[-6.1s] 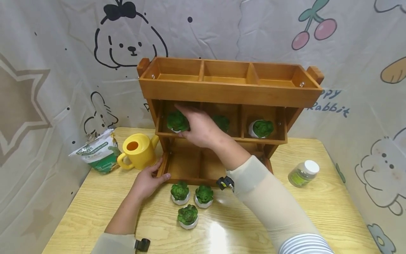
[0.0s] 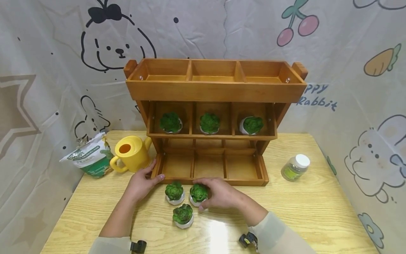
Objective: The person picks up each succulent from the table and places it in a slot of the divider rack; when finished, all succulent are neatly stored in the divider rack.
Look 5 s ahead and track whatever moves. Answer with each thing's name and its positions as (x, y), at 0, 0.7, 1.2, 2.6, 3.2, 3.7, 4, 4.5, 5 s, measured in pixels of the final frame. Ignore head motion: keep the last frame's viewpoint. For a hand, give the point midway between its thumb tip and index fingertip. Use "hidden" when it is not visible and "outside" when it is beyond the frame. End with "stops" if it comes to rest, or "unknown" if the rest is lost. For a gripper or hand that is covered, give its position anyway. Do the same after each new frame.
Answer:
green succulent in white pot: (199, 194) (200, 195) (205, 192) (222, 179) (230, 173) (234, 169) (237, 167) (240, 166) (242, 166)
right hand: (195, 192) (197, 192) (202, 189) (219, 176) (226, 171) (230, 167) (233, 165) (236, 163) (237, 162)

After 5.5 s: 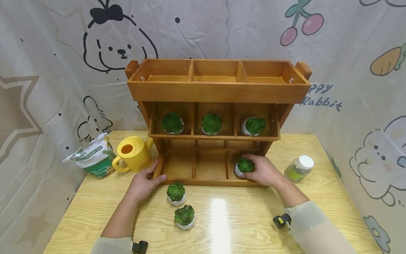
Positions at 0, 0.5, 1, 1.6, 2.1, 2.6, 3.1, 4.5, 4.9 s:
right hand: (241, 164) (241, 163) (240, 161) (235, 162) (228, 164) (221, 167) (214, 173) (197, 192) (194, 198)

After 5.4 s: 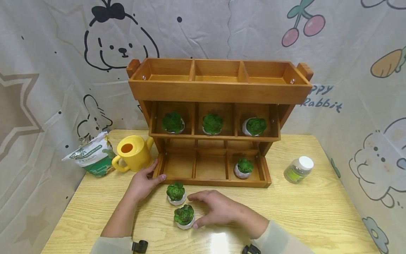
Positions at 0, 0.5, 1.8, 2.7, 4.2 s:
green succulent in white pot: (185, 217) (185, 217) (187, 216) (197, 204) (204, 176)
right hand: (190, 208) (186, 212) (186, 212) (197, 201) (204, 175)

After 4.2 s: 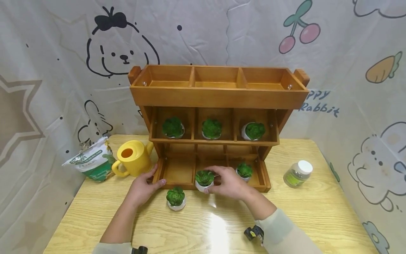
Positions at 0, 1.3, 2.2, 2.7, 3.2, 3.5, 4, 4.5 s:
green succulent in white pot: (204, 181) (209, 169) stops
right hand: (204, 180) (209, 167) (208, 169) (209, 166) (208, 163) (206, 164) (201, 168) (194, 176)

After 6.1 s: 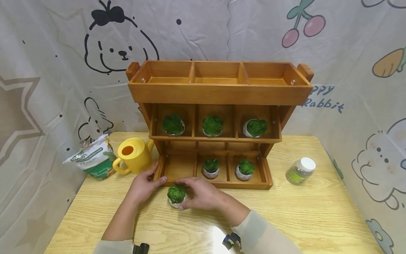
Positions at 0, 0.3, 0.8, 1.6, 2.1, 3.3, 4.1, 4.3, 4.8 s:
green succulent in white pot: (177, 195) (176, 196) (175, 197) (175, 198) (174, 197) (176, 184) (177, 172) (178, 171) (176, 167)
right hand: (177, 192) (176, 192) (174, 193) (174, 195) (174, 193) (176, 181) (178, 170) (178, 168) (176, 165)

